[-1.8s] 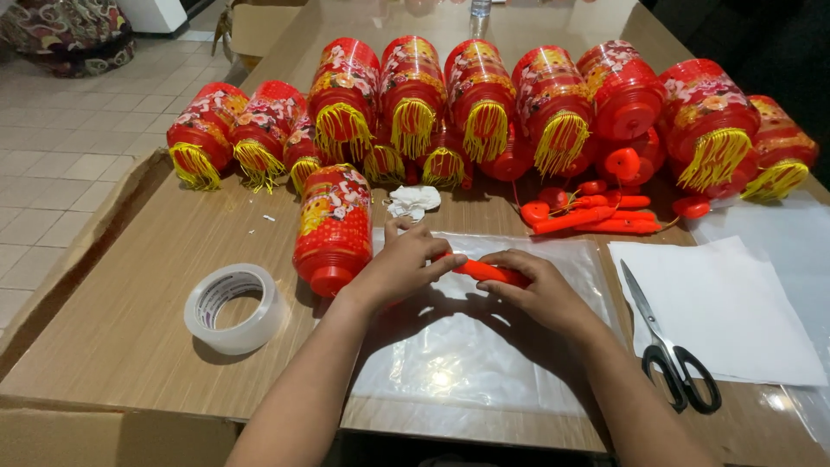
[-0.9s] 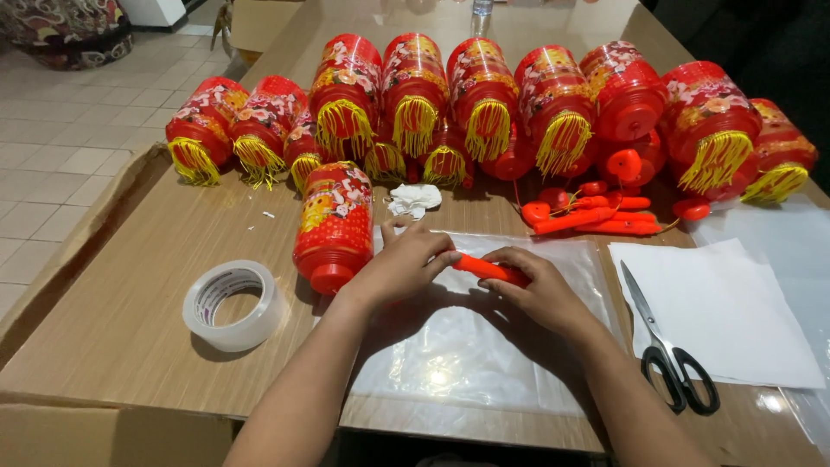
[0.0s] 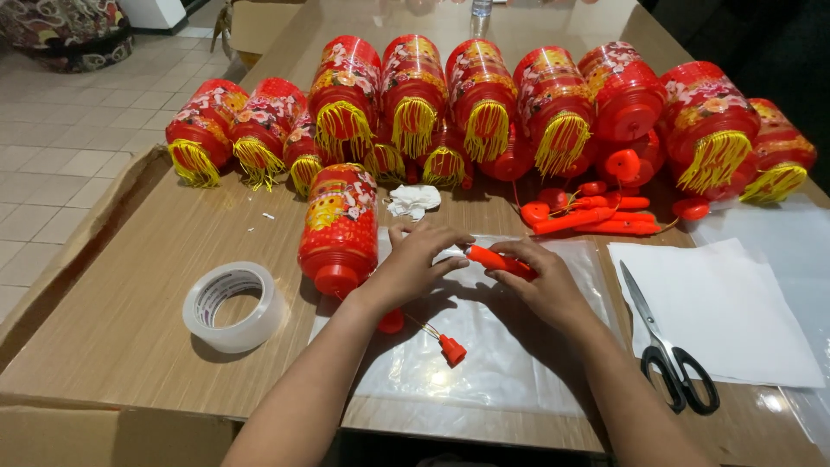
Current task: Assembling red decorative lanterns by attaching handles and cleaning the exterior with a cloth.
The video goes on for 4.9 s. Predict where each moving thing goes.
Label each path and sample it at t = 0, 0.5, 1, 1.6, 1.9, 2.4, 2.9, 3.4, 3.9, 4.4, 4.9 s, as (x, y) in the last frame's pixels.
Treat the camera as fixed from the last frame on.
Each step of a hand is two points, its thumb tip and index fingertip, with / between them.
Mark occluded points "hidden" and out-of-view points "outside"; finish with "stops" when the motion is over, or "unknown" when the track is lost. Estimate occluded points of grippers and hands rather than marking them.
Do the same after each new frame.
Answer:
red tubular lantern handle: (501, 262) (521, 241) (525, 237) (524, 236) (523, 237) (520, 252) (511, 255) (517, 251) (540, 242) (548, 232) (548, 233)
blue AA battery: (464, 248) (437, 206) (452, 216) stops
blue AA battery: hidden hidden hidden hidden hidden hidden hidden (476, 262) (472, 242) (455, 228) (441, 216)
left hand: (468, 261)/(472, 240) (440, 215)/(442, 205) (459, 205)/(458, 199) (459, 214)/(456, 202) (462, 214)/(457, 200) (454, 226)/(481, 245) (456, 242)/(493, 265) (472, 246)/(493, 257) (464, 236)/(466, 236) (442, 211)/(443, 194) (436, 215)/(444, 197)
right hand: (495, 274)/(492, 248) (508, 257)/(515, 232) (511, 250)/(519, 227) (513, 250)/(518, 230) (513, 253)/(517, 231) (512, 269)/(507, 241) (518, 270)/(496, 253) (520, 265)/(505, 243) (526, 255)/(524, 230) (532, 246)/(543, 216) (526, 243)/(537, 215)

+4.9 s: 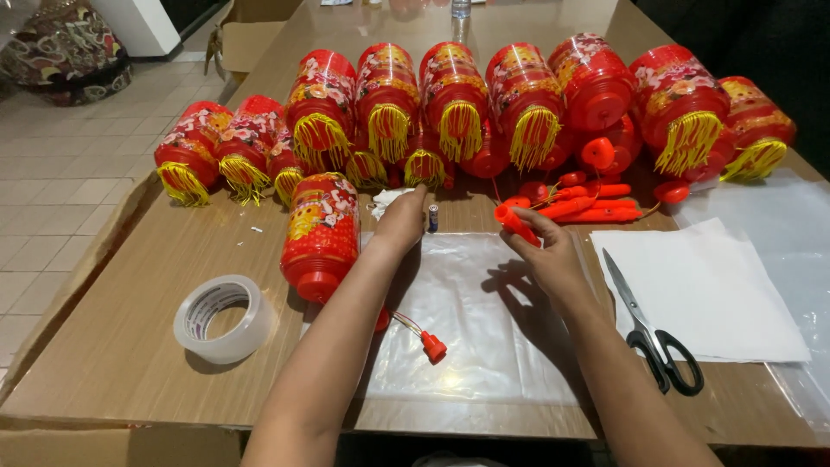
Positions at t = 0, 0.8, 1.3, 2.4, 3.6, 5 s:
red tubular lantern handle: (519, 227) (513, 235) (487, 243) (467, 260) (461, 272) (463, 260)
red handle cap with wires: (433, 348) (433, 348) (445, 284) (422, 267) (417, 265) (414, 257)
left hand: (418, 217)/(424, 199) (440, 314)/(456, 284) (439, 299)/(444, 280) (423, 272)/(424, 261) (420, 277)/(421, 263) (416, 271)/(415, 257)
right hand: (498, 239)/(508, 210) (497, 239)/(511, 214) (482, 257)/(484, 231) (469, 273)/(463, 252) (464, 292)/(458, 264) (474, 274)/(474, 256)

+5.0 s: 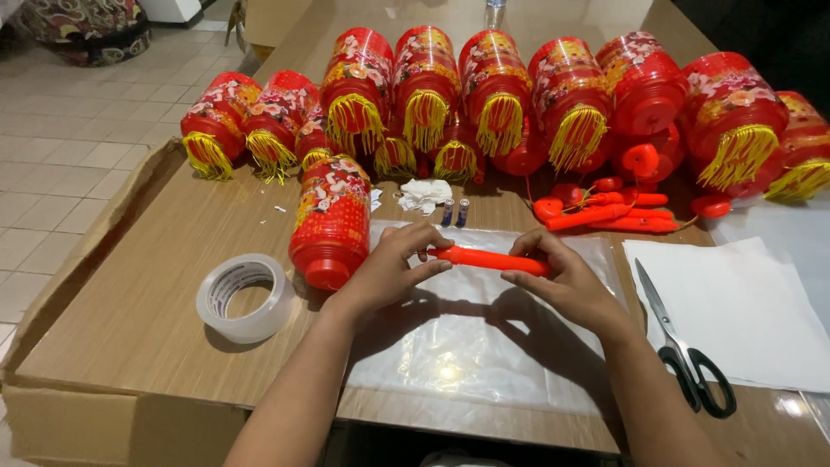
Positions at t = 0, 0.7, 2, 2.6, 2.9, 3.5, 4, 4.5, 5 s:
red tubular lantern handle: (499, 261) (502, 259) (505, 262) (499, 276) (493, 275) (491, 299) stops
red handle cap with wires: (446, 253) (449, 256) (449, 262) (454, 286) (447, 293) (443, 301) (449, 303) hidden hidden
crumpled white cloth: (424, 196) (424, 196) (424, 196) (424, 196) (424, 196) (437, 188) (515, 255) (523, 250) (520, 266)
left hand: (450, 267)/(450, 253) (452, 267)/(452, 255) (457, 273)/(454, 258) (456, 281)/(454, 258) (440, 192)/(440, 183) (410, 183)/(418, 177) (467, 253)/(488, 240) (507, 259)/(495, 247) (494, 269)/(503, 264)
right hand: (510, 275)/(510, 257) (518, 254)/(515, 253) (515, 257)/(514, 266) (501, 275)/(500, 270) (494, 295)/(495, 270) (497, 310)/(505, 296) (507, 276)/(504, 235) (509, 259)/(515, 242) (509, 269)/(506, 250)

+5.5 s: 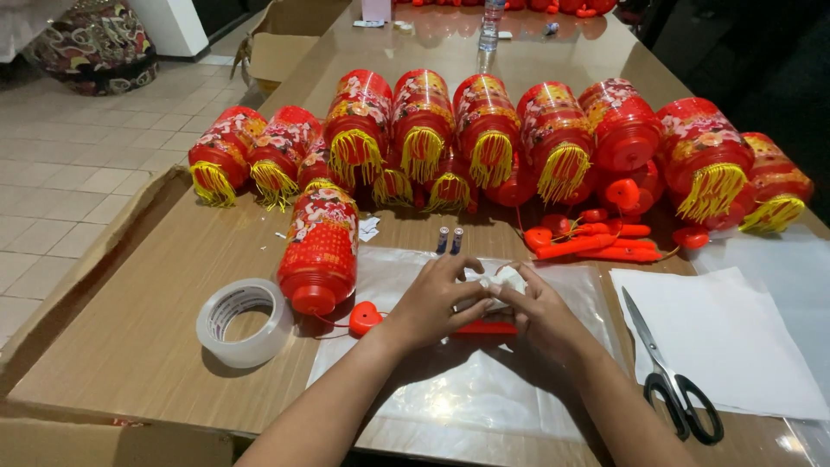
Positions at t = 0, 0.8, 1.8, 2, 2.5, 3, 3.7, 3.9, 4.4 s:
crumpled white cloth: (499, 287) (483, 289) (485, 305) (487, 305) (496, 292) (481, 288) (469, 302) (469, 298) (466, 295)
left hand: (490, 302)/(483, 302) (475, 302)/(474, 289) (472, 293)/(478, 288) (485, 295)/(488, 291) (494, 293)/(494, 281) (484, 279)/(483, 277) (489, 284)/(484, 285) (484, 279)/(475, 288) (478, 277)/(472, 279)
right hand: (489, 290)/(493, 275) (486, 307)/(492, 296) (485, 303)/(478, 277) (493, 296)/(479, 276) (499, 272)/(487, 260) (484, 293)/(487, 277) (484, 299)/(482, 294) (483, 298)/(480, 288) (481, 297)/(476, 289)

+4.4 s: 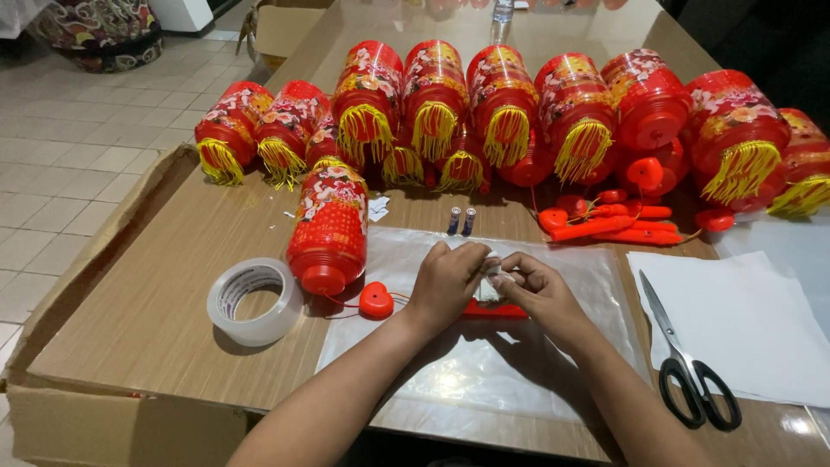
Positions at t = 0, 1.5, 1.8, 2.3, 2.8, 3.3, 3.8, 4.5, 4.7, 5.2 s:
red tubular lantern handle: (489, 310) (495, 311) (494, 267) (498, 257) (490, 258) (493, 249) (498, 251) (503, 243) (508, 246) (517, 247)
crumpled white cloth: (489, 280) (553, 244) (487, 260) (499, 247) (513, 235) (520, 233) (499, 246) (545, 232) (503, 246) (508, 247)
left hand: (495, 261)/(488, 262) (470, 322)/(466, 302) (483, 293)/(477, 274) (483, 244)/(482, 266) (476, 228)/(485, 269) (478, 242)/(477, 261) (483, 250)/(486, 279) (466, 232)/(499, 261) (480, 238)/(493, 280) (498, 256)/(514, 263)
right hand: (497, 281)/(492, 273) (561, 244)/(566, 230) (500, 280)/(486, 257) (499, 271)/(487, 249) (513, 264)/(502, 242) (525, 258)/(511, 239) (503, 272)/(491, 252) (550, 253)/(539, 236) (513, 267)/(501, 252) (518, 264)/(509, 248)

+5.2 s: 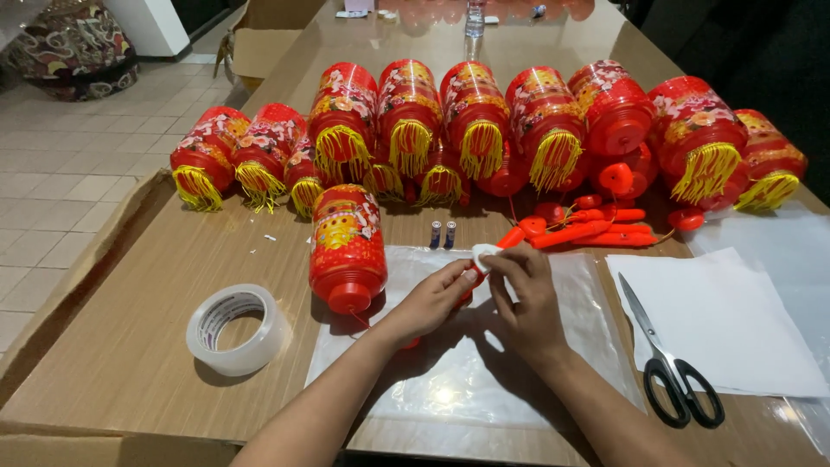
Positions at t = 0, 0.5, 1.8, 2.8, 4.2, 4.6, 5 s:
red tubular lantern handle: (493, 256) (491, 265) (490, 263) (489, 300) (459, 300) (473, 291) (456, 274)
red handle cap with wires: hidden hidden hidden hidden (465, 254) (484, 271) (470, 247)
red lantern with yellow tassel: (346, 246) (346, 246) (346, 246) (346, 246) (356, 236) stops
red heart-shaped piece on string: (411, 342) (411, 342) (411, 342) (394, 295) (422, 271) (441, 268) (439, 257)
crumpled white cloth: (485, 256) (500, 250) (524, 262) (490, 277) (465, 264) (487, 255) (500, 246)
left hand: (475, 265)/(492, 272) (487, 288)/(487, 263) (466, 283)/(476, 261) (489, 294)/(478, 272) (466, 294)/(462, 272) (472, 306)/(475, 279) (460, 282)/(458, 255)
right hand: (496, 271)/(486, 257) (504, 265)/(498, 250) (531, 256)/(524, 245) (500, 279)/(484, 280) (486, 280)/(469, 266) (502, 266)/(483, 256) (517, 256)/(498, 247)

